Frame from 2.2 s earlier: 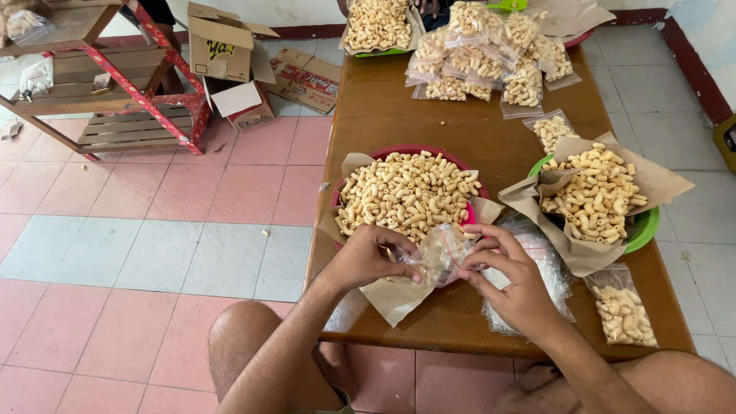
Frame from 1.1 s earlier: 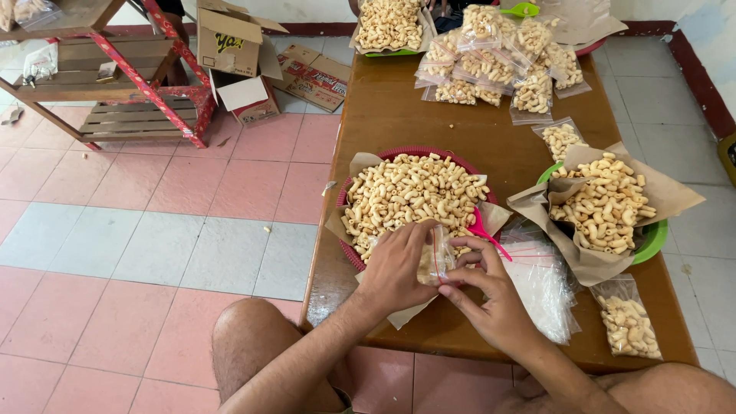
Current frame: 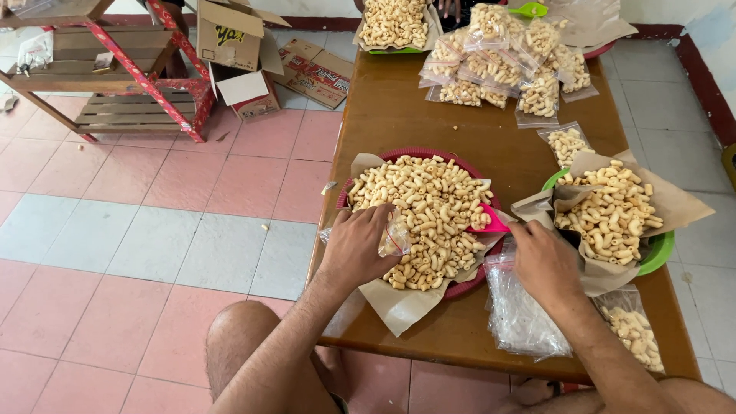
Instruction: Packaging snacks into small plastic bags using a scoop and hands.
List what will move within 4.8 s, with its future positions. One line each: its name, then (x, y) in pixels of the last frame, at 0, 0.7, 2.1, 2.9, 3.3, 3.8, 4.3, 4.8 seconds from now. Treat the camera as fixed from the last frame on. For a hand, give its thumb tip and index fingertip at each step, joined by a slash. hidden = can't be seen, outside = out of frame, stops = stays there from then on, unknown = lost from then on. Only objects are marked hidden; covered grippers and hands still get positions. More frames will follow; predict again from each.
small clear zip bag: (391, 237) (391, 239) (407, 241) (391, 223) (394, 226) (396, 227) (405, 235) (411, 244)
pink plastic scoop: (493, 222) (500, 218) (437, 237) (485, 219) (471, 253) (466, 248) (478, 227) (450, 220)
left hand: (401, 259)/(390, 210) (400, 261)/(391, 216) (420, 262)/(402, 216) (412, 226)/(388, 203) (415, 230)/(392, 201) (417, 237)/(394, 203) (424, 253)/(407, 213) (426, 259)/(408, 220)
right hand: (521, 251)/(510, 231) (535, 240)/(524, 229) (478, 273)/(466, 243) (525, 250)/(515, 223) (500, 262)/(495, 260) (498, 259)/(483, 252) (523, 243)/(508, 234) (498, 257)/(484, 236)

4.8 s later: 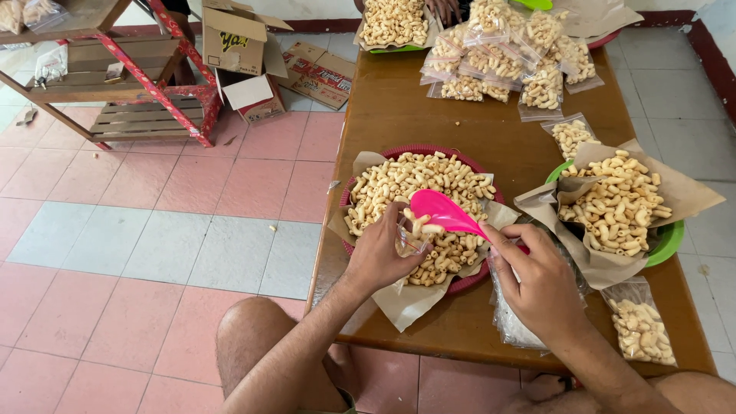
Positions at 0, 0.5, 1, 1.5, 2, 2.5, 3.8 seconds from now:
pink plastic scoop: (447, 214) (480, 212) (458, 267) (465, 246) (469, 231) (455, 208) (470, 231)
right hand: (498, 249)/(483, 229) (520, 243)/(511, 214) (494, 258)/(485, 259) (504, 246)/(495, 244) (513, 242)/(498, 234) (507, 241)/(491, 221) (511, 241)/(498, 235)

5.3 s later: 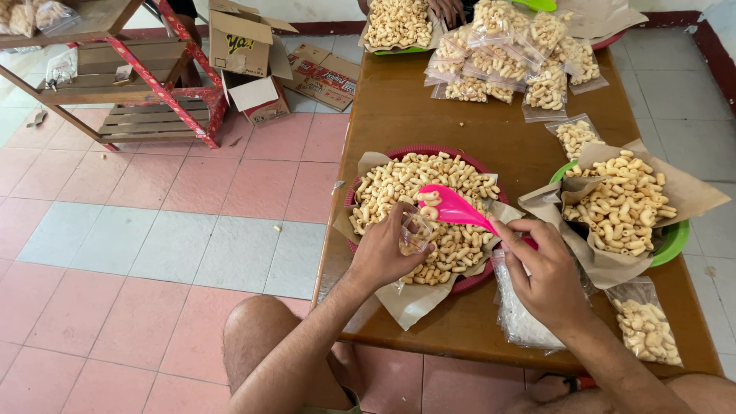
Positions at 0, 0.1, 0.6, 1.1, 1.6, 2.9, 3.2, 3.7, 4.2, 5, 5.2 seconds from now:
pink plastic scoop: (455, 208) (454, 209) (479, 216) (476, 250) (474, 237) (467, 225) (469, 231) (465, 206) (476, 199) (492, 223) (492, 221)
right hand: (508, 244)/(492, 222) (507, 246)/(491, 223) (523, 244)/(512, 217) (516, 246)/(506, 246) (515, 244)/(502, 235) (494, 253)/(481, 242) (505, 243)/(491, 234) (514, 234)/(499, 217) (521, 236)/(507, 219) (517, 241)/(506, 236) (522, 237)/(510, 230)

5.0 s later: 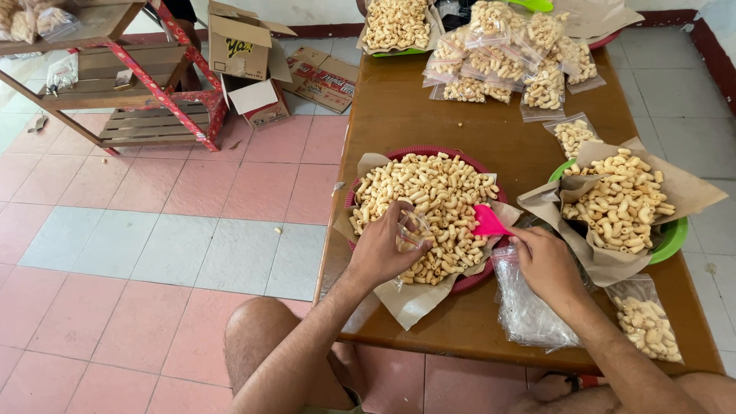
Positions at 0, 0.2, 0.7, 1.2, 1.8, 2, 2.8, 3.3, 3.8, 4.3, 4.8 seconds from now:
pink plastic scoop: (491, 222) (491, 220) (492, 214) (464, 209) (450, 217) (449, 217) (471, 256) (479, 231) (476, 207) (451, 214) (473, 197)
right hand: (516, 240)/(505, 234) (520, 236)/(509, 228) (525, 233)/(515, 225) (518, 238)/(499, 222) (495, 254)/(482, 236) (495, 255)/(481, 236) (507, 251)/(494, 251) (518, 237)/(506, 229) (525, 230)/(511, 220) (498, 250)/(482, 231) (523, 237)/(509, 216)

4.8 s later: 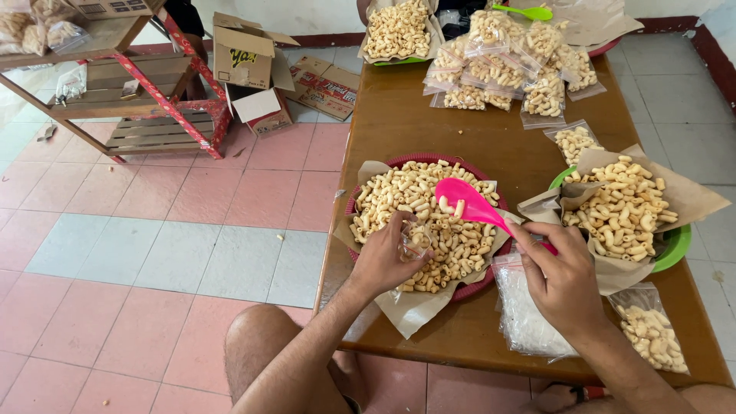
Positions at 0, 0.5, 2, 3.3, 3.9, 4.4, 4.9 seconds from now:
pink plastic scoop: (473, 205) (457, 214) (471, 238) (464, 214) (452, 223) stops
right hand: (522, 246)/(509, 224) (505, 260)/(489, 239) (501, 253)/(487, 242) (509, 253)/(489, 233) (500, 267)/(480, 232) (498, 267)/(481, 234) (499, 266)/(485, 236)

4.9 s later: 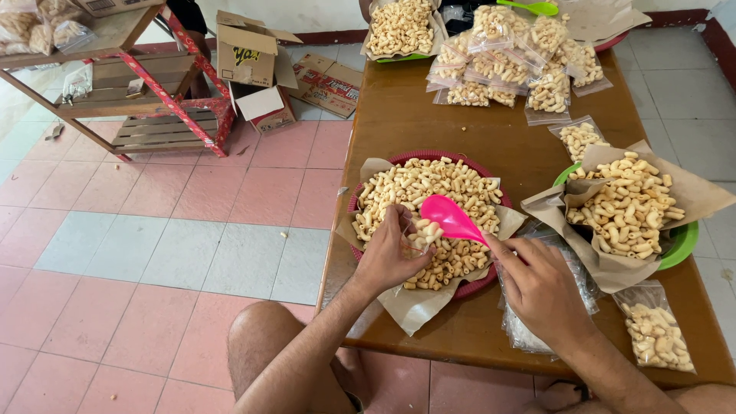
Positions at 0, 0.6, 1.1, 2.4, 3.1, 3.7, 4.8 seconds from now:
pink plastic scoop: (454, 220) (497, 224) (505, 221) (467, 210) (460, 212) (473, 269) (475, 238)
left hand: (432, 252)/(409, 222) (433, 242)/(406, 208) (433, 249)/(419, 223) (441, 252)/(422, 219) stops
right hand: (502, 263)/(486, 233) (536, 254)/(524, 241) (525, 254)/(519, 238) (517, 246)/(498, 226) (504, 251)/(491, 230) (511, 260)/(500, 259) (511, 255)/(496, 247)

